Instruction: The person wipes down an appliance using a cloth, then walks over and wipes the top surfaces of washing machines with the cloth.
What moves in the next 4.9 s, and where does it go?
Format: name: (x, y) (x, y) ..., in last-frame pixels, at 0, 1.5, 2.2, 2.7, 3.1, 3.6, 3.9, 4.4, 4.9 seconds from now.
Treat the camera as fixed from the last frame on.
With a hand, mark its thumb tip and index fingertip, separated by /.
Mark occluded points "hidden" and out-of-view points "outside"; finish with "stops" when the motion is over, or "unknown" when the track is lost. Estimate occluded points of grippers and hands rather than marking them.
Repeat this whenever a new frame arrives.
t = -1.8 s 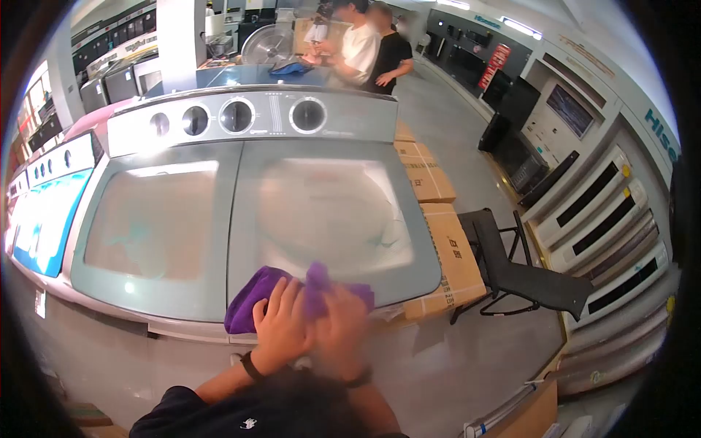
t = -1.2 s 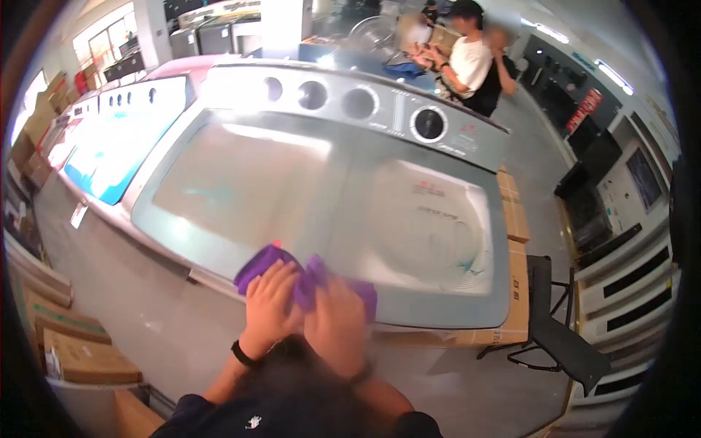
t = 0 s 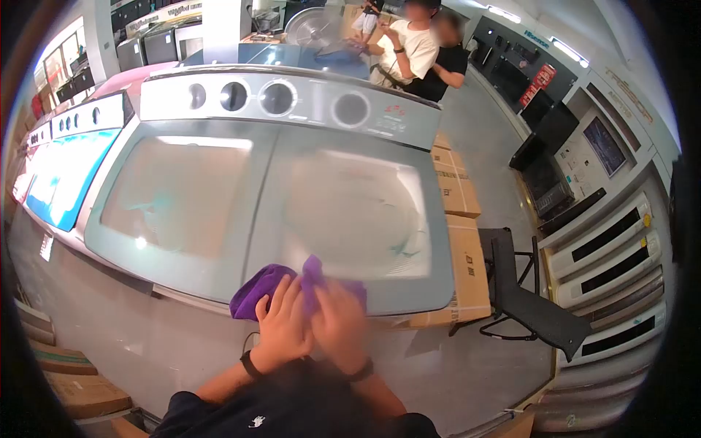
purple cloth: (299, 288) (359, 290) (364, 288) (359, 289) (335, 287) (360, 288) (325, 286) (372, 289) (354, 287)
left hand: (304, 322)/(302, 287) (356, 317)/(358, 289) (373, 316)/(375, 288) (351, 320)/(364, 291) (341, 312)/(343, 283) (359, 316)/(367, 293) (329, 318)/(327, 293) (379, 320)/(383, 295) (363, 318)/(366, 293)
right hand: (319, 309)/(320, 286) (373, 313)/(381, 287) (383, 320)/(387, 292) (379, 310)/(387, 282) (358, 310)/(361, 287) (370, 305)/(383, 284) (336, 306)/(339, 280) (385, 306)/(392, 286) (368, 305)/(375, 283)

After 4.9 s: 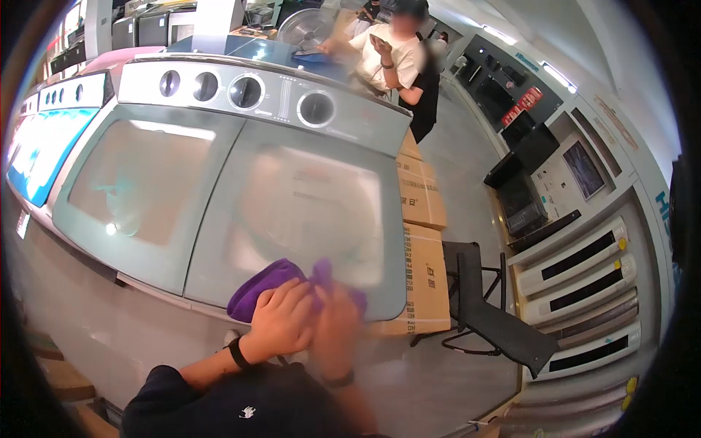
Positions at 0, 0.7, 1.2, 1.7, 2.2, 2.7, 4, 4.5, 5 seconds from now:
purple cloth: (298, 289) (300, 291) (337, 295) (277, 286) (271, 284) (332, 293) (317, 295) (354, 298) (194, 283)
left hand: (305, 322)/(309, 296) (308, 325)/(311, 300) (349, 339)/(356, 310) (279, 327)/(285, 297) (283, 316)/(284, 294) (345, 318)/(348, 298) (325, 318)/(329, 292) (361, 326)/(371, 303) (176, 278)/(175, 252)
right hand: (312, 309)/(321, 287) (314, 315)/(322, 289) (345, 324)/(356, 300) (280, 312)/(293, 285) (279, 317)/(291, 285) (343, 318)/(356, 291) (338, 325)/(348, 302) (373, 328)/(384, 308) (239, 323)/(247, 294)

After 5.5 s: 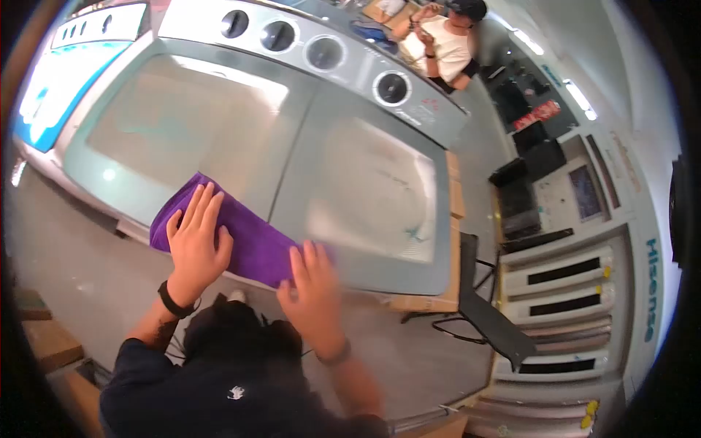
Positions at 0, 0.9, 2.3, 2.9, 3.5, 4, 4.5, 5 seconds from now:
purple cloth: (243, 237) (196, 215) (361, 257) (415, 281) (434, 254) (435, 217) (429, 204) (433, 229)
left hand: (219, 230)/(219, 196) (159, 192)/(162, 175) (341, 313)/(348, 276) (410, 310)/(416, 288) (439, 295)/(439, 267) (443, 284)/(438, 257) (438, 272)/(435, 245) (429, 289)/(434, 266)
right hand: (289, 282)/(294, 249) (224, 259)/(234, 219) (378, 248)/(391, 221) (430, 287)/(433, 266) (439, 235)/(439, 215) (435, 178)/(435, 161) (424, 166)/(422, 150) (437, 197)/(436, 181)

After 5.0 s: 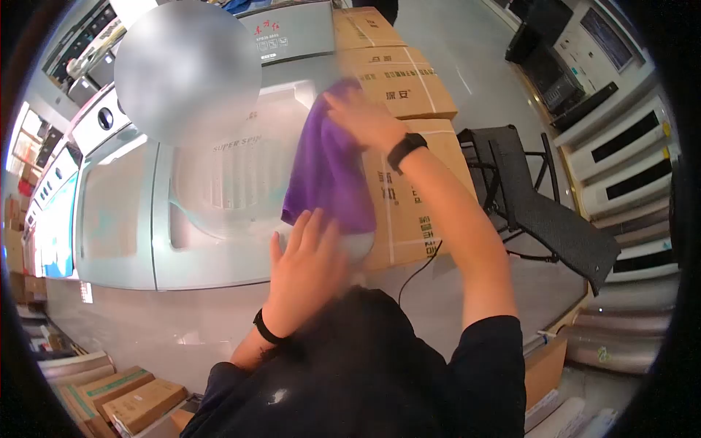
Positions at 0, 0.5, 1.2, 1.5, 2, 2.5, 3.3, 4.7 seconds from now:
purple cloth: (329, 166) (306, 217) (272, 219) (273, 218) (300, 179) (296, 139) (188, 174) (253, 230)
left hand: (339, 258)/(333, 222) (285, 296)/(288, 269) (238, 289)/(241, 267) (241, 287)/(243, 265) (295, 280)/(295, 246) (311, 234)/(297, 200) (200, 242)/(194, 223) (232, 257)/(224, 222)
right hand: (333, 118)/(330, 98) (336, 150)/(341, 151) (296, 132)/(315, 128) (296, 132)/(313, 132) (305, 138)/(323, 93) (281, 105)/(289, 68) (172, 154)/(175, 117) (289, 246)/(316, 221)

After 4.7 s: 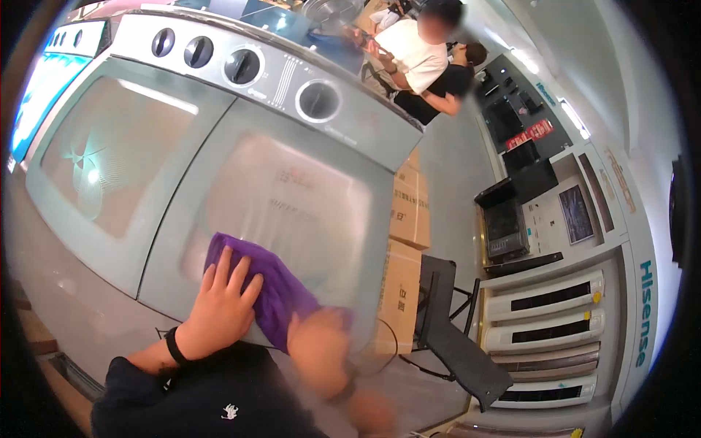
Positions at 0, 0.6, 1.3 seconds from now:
purple cloth: (274, 293) (129, 277) (154, 266)
left hand: (248, 310)/(259, 278) (90, 283)/(103, 258) (150, 283)/(147, 267)
right hand: (296, 317)/(327, 308) (140, 313)/(147, 283) (162, 328)/(169, 302)

